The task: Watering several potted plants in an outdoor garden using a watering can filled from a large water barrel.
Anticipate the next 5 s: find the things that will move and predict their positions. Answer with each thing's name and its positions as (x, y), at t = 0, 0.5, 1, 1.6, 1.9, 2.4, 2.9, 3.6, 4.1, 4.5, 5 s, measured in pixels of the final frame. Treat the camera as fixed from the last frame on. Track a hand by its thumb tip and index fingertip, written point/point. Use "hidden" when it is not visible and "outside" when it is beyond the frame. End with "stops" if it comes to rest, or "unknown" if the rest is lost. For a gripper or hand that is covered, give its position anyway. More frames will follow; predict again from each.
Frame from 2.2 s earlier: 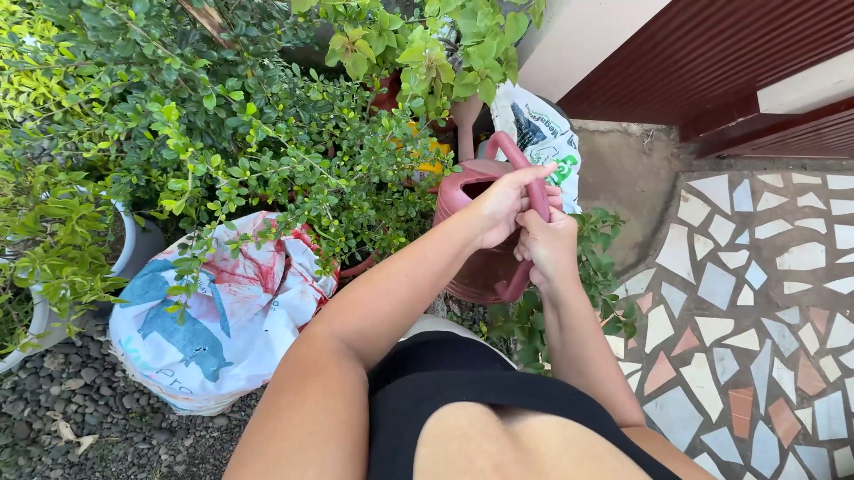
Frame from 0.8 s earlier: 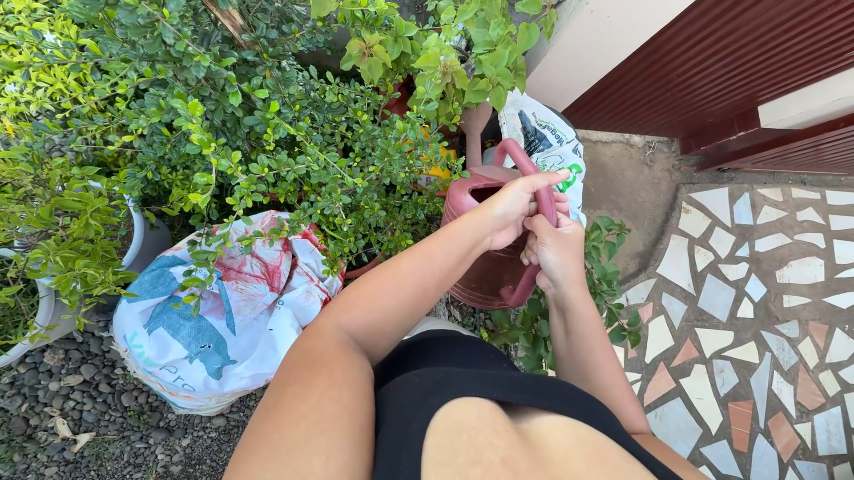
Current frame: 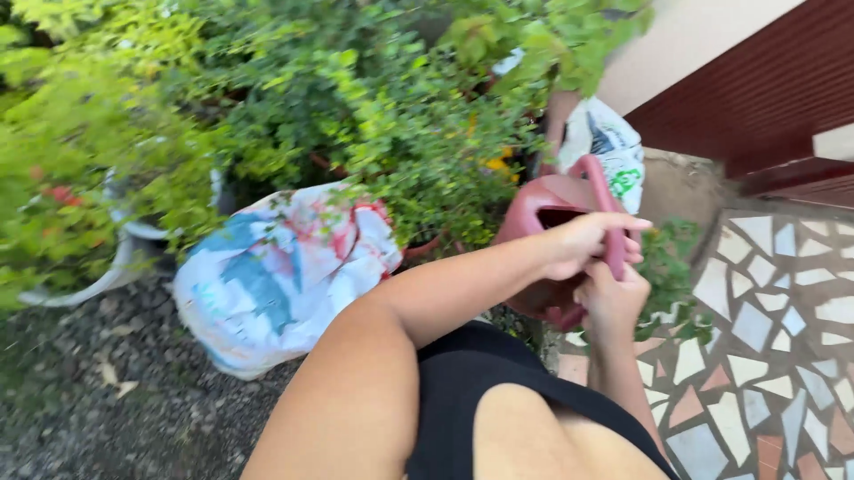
dark pink plastic watering can: (558, 240) (479, 318) (421, 411) outside outside (89, 468) (15, 459) (21, 461) (29, 445) outside outside
left hand: (641, 220)/(634, 240) (584, 353)/(578, 380) outside outside outside outside (27, 451)/(44, 478) (45, 430)/(63, 446) (63, 417)/(74, 433) (33, 420)/(35, 439) (4, 434)/(4, 447)
right hand: (593, 259)/(593, 267) (519, 385)/(515, 401) outside outside outside outside outside (45, 478)/outside (42, 470)/outside (6, 472)/outside outside

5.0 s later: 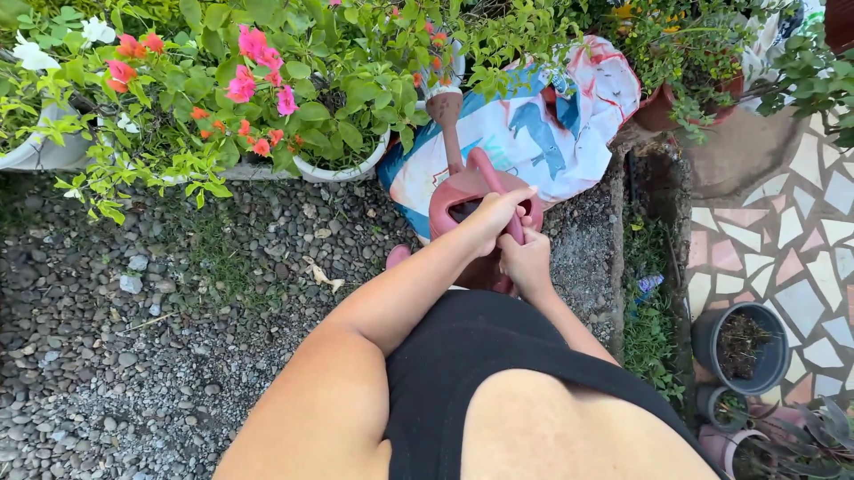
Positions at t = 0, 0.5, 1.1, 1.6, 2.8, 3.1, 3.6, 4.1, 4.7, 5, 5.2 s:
dark pink plastic watering can: (482, 216) (484, 218) (490, 220) (488, 233) (473, 245) (471, 245) (468, 244) (463, 243) (448, 246) (447, 254) (453, 262)
left hand: (533, 188)/(519, 206) (534, 188)/(520, 208) (538, 191)/(527, 213) (524, 197)/(524, 217) (501, 208)/(506, 221) (499, 208)/(503, 219) (497, 208)/(502, 221) (494, 209)/(496, 225) (451, 194)/(456, 211) (459, 204)/(457, 225) (464, 212)/(460, 232)
right hand: (503, 236)/(503, 247) (505, 238)/(508, 248) (515, 243)/(515, 250) (518, 251)/(516, 256) (504, 262)/(502, 265) (502, 264)/(500, 268) (500, 263)/(497, 267) (493, 265)/(490, 269) (480, 276)/(480, 278) (480, 286)/(479, 288) (483, 292)/(482, 294)

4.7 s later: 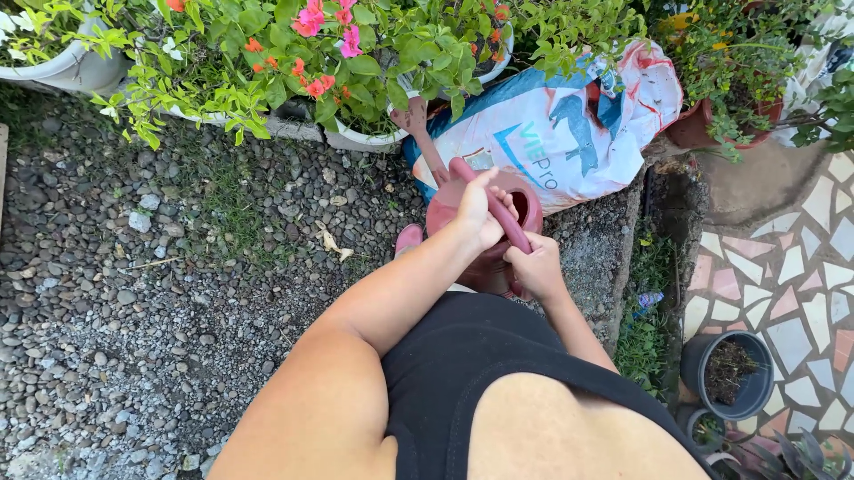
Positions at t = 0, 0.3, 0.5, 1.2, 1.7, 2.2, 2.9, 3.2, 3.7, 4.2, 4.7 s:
dark pink plastic watering can: (480, 219) (478, 227) (483, 236) (484, 288) (406, 266) (263, 225) (200, 132) (199, 86) (180, 30) (162, 48) (130, 48)
left hand: (492, 167)/(493, 185) (498, 179)/(492, 199) (501, 188)/(494, 208) (506, 246)/(498, 262) (424, 236)/(436, 252) (269, 173)/(317, 198) (169, 43)/(236, 79) outside/(221, 39) outside outside/(194, 4) outside/(166, 16)
right hand: (509, 252)/(509, 254) (507, 263)/(507, 265) (511, 269)/(509, 271) (518, 328)/(514, 325) (473, 322)/(469, 317) (342, 276)/(344, 279) (277, 176)/(278, 178) (283, 136)/(283, 132) (259, 83)/(258, 79) (227, 97)/(231, 92) (174, 98)/(179, 96)

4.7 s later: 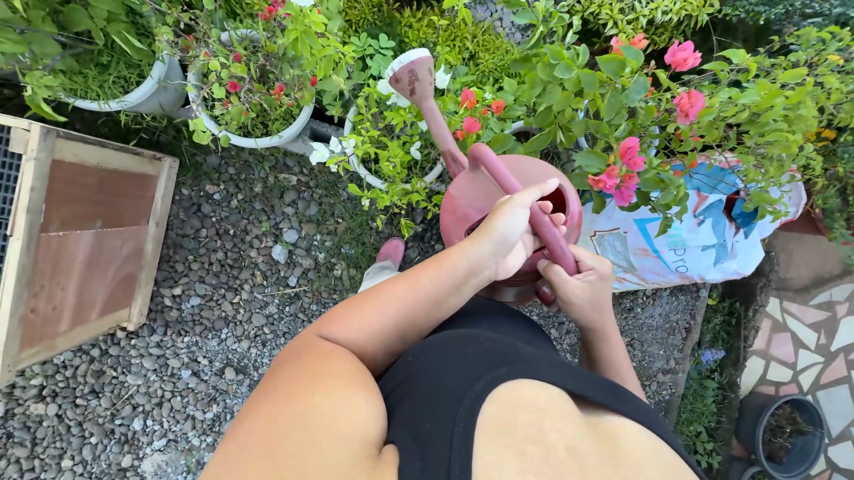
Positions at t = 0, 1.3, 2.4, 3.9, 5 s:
dark pink plastic watering can: (508, 219) (497, 227) (506, 225) (513, 226) (607, 175)
left hand: (548, 182)/(545, 201) (535, 187)/(534, 205) (543, 185)/(540, 202) (556, 188)/(553, 208) (736, 102)/(709, 140)
right hand: (543, 263)/(540, 258) (531, 269)/(529, 264) (541, 267)/(539, 265) (552, 271)/(549, 265) (654, 243)/(650, 270)

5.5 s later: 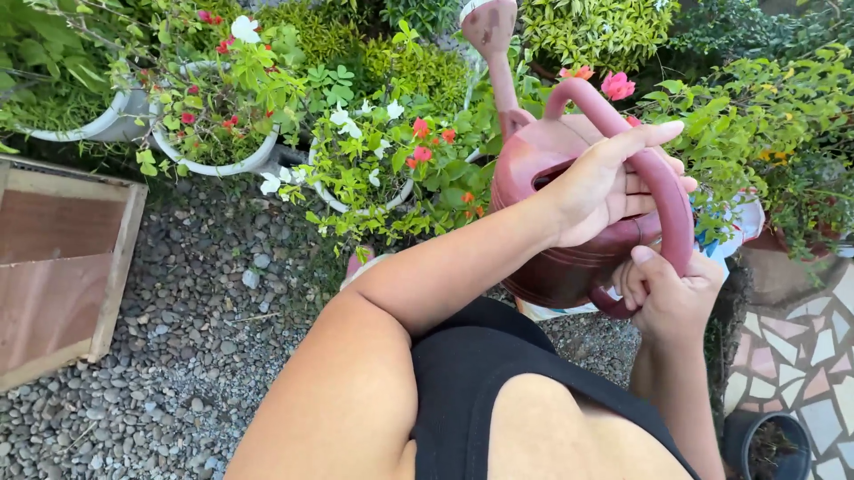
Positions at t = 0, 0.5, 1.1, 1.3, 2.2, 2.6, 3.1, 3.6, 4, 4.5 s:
dark pink plastic watering can: (576, 203) (570, 190) (537, 104) (521, 67) (467, 56) (466, 57) (459, 63) (454, 64) stops
left hand: (662, 129)/(673, 165) (643, 110)/(661, 142) (433, 66)/(442, 67) (421, 119)/(448, 141) (392, 114)/(429, 145) (392, 112)/(431, 141) (388, 117)/(430, 144) stops
right hand: (643, 248)/(644, 279) (642, 225)/(644, 258) (630, 121)/(625, 165) (599, 47)/(593, 94) outside outside outside outside outside outside

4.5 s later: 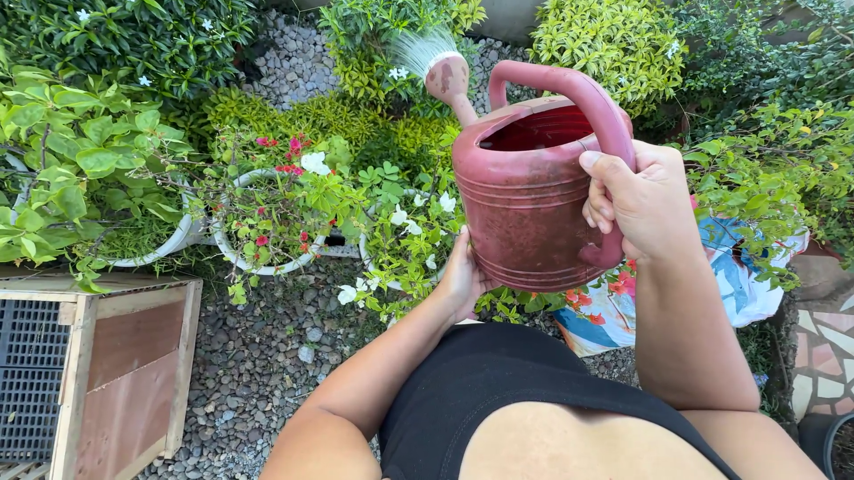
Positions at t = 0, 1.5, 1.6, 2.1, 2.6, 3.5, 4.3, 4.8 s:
dark pink plastic watering can: (536, 191) (677, 161) (690, 158) (722, 143) (716, 127) (710, 132) (705, 134) (704, 138)
left hand: (463, 229)/(502, 240) (468, 230)/(474, 237) (464, 235)/(469, 242) (461, 219)/(464, 227) stops
right hand: (588, 158)/(580, 161) (811, 114)/(795, 154) (839, 108)/(817, 148) outside outside outside outside/(852, 119) outside/(850, 129)

